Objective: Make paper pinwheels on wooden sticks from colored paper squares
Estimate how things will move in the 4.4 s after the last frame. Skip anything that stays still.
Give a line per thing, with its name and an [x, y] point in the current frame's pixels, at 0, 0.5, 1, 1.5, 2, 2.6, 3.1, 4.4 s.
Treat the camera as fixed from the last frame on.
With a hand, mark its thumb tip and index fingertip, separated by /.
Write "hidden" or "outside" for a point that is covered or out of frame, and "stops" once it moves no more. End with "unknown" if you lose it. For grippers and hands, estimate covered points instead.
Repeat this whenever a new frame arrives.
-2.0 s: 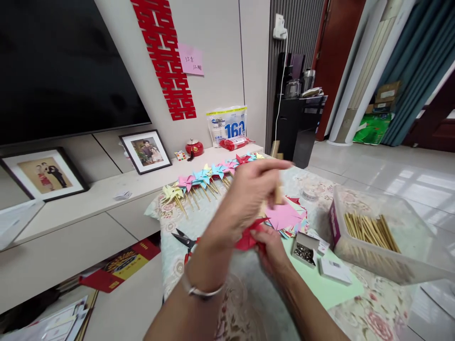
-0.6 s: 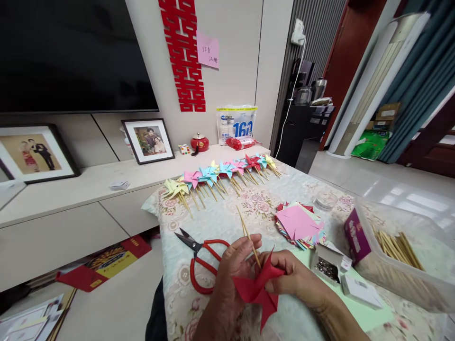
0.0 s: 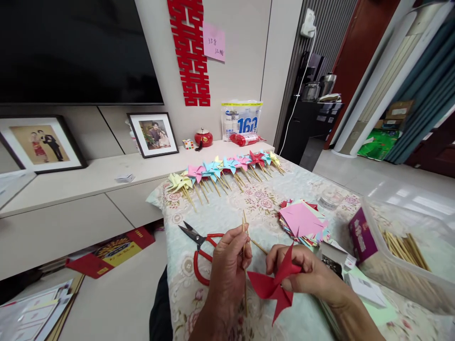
red paper pinwheel: [277, 284] [285, 263] [302, 274] [300, 280] [297, 282] [294, 282] [296, 282] [297, 279]
wooden stick: [245, 265] [263, 247] hidden hidden hidden hidden hidden hidden
left hand: [250, 231]/[247, 228] [270, 246]/[267, 239] [282, 255]/[284, 251] [285, 261]/[288, 261] [282, 259]/[287, 262] [275, 263]/[285, 263] [276, 260]/[288, 265] [273, 269]/[284, 262]
right hand: [284, 290]/[285, 285] [286, 264]/[289, 270] [294, 259]/[292, 267] [300, 264]/[294, 268] [298, 265]/[293, 269] [297, 266]/[292, 271] [291, 265]/[289, 270] [292, 261]/[284, 263]

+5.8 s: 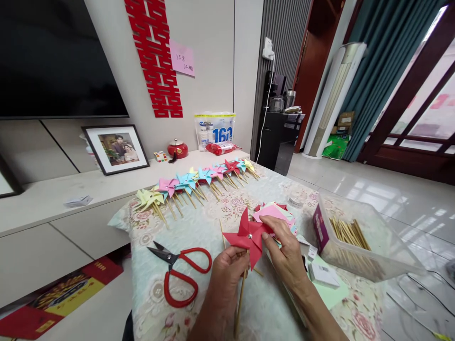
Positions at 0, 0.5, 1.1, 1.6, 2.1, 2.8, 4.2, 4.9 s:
red paper pinwheel: [250, 236] [257, 239] [256, 236] [254, 236] [259, 233] [264, 236] [250, 237] [217, 221]
wooden stick: [242, 289] [247, 289] hidden hidden hidden hidden [247, 303] [226, 255]
left hand: [255, 253]/[252, 251] [262, 255]/[259, 259] [260, 253]/[259, 253] [257, 252]/[253, 250] [260, 255]/[256, 249] [263, 256]/[259, 251] [259, 255]/[254, 251] [221, 236]/[216, 235]
right hand: [266, 233]/[259, 219] [271, 232]/[261, 224] [272, 232]/[263, 218] [275, 236]/[269, 217] [272, 234]/[266, 221] [271, 236]/[270, 227] [251, 242]/[255, 221] [238, 275]/[235, 279]

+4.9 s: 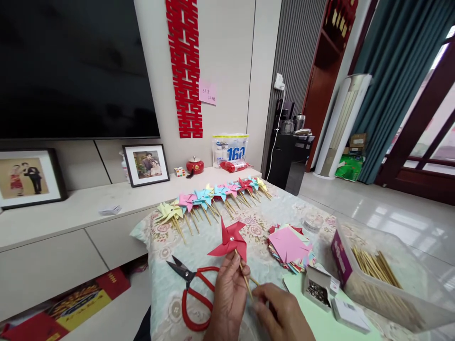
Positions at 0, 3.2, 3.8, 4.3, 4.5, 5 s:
red paper pinwheel: [232, 240] [177, 213] stops
wooden stick: [245, 277] [186, 234] stops
right hand: [256, 301]/[253, 305] [195, 246]/[195, 250] [192, 239]/[196, 242] [257, 243]/[254, 249] [295, 242]/[289, 236] [296, 258]/[285, 246]

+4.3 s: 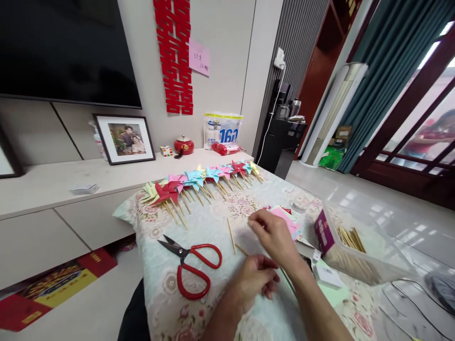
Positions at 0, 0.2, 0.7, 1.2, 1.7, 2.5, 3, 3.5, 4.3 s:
wooden stick: [231, 236] [231, 236] [231, 236] [231, 236] [240, 235] [256, 235] [257, 234] [284, 224] hidden
wooden stick: [242, 251] [242, 251] [242, 251] [242, 251] [249, 250] [263, 263] stops
left hand: [279, 266]/[278, 265] [268, 262]/[268, 256] [264, 270]/[271, 265] [236, 250]/[239, 249] [228, 246]/[231, 243] [258, 247]/[254, 251] [257, 250]/[256, 254] [255, 241]/[254, 247] [239, 237]/[239, 236]
right hand: [253, 222]/[250, 227] [286, 221]/[281, 215] [285, 234]/[276, 224] [260, 261]/[257, 260] [257, 263]/[256, 264] [254, 234]/[253, 236] [255, 232]/[259, 239] [284, 222]/[280, 225] [277, 231]/[276, 236]

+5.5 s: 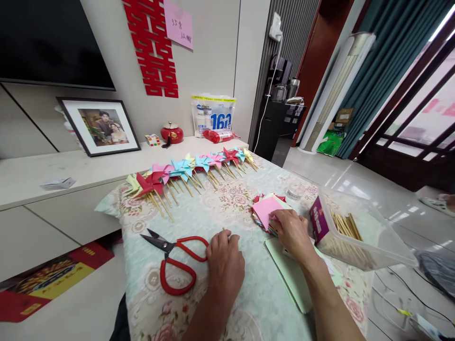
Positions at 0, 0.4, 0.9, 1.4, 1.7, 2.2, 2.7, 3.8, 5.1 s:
pink paper square: [269, 209] [270, 210] [244, 223] [236, 243] [242, 247] [245, 275] [247, 280] [248, 270] [240, 262]
left hand: [232, 252]/[239, 239] [226, 246]/[236, 235] [244, 233]/[243, 228] [240, 239]/[237, 225] [240, 247]/[241, 231] [225, 262]/[226, 239] [236, 290]/[244, 277] [229, 266]/[235, 252] [229, 263]/[230, 247]
right hand: [275, 219]/[270, 220] [285, 208]/[276, 205] [263, 220]/[253, 218] [262, 239]/[243, 235] [266, 223]/[261, 213] [251, 250]/[244, 231] [251, 251]/[244, 237] [256, 240]/[247, 234] [248, 259]/[240, 239]

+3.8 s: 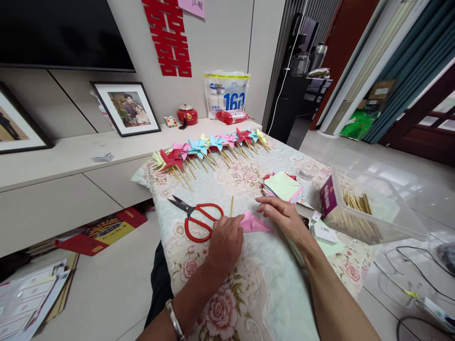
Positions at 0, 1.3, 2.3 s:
left hand: [239, 227]/[244, 217] [239, 225]/[240, 213] [244, 228]/[247, 227]
right hand: [263, 206]/[255, 203] [255, 224]/[249, 208] [252, 226]/[251, 208]

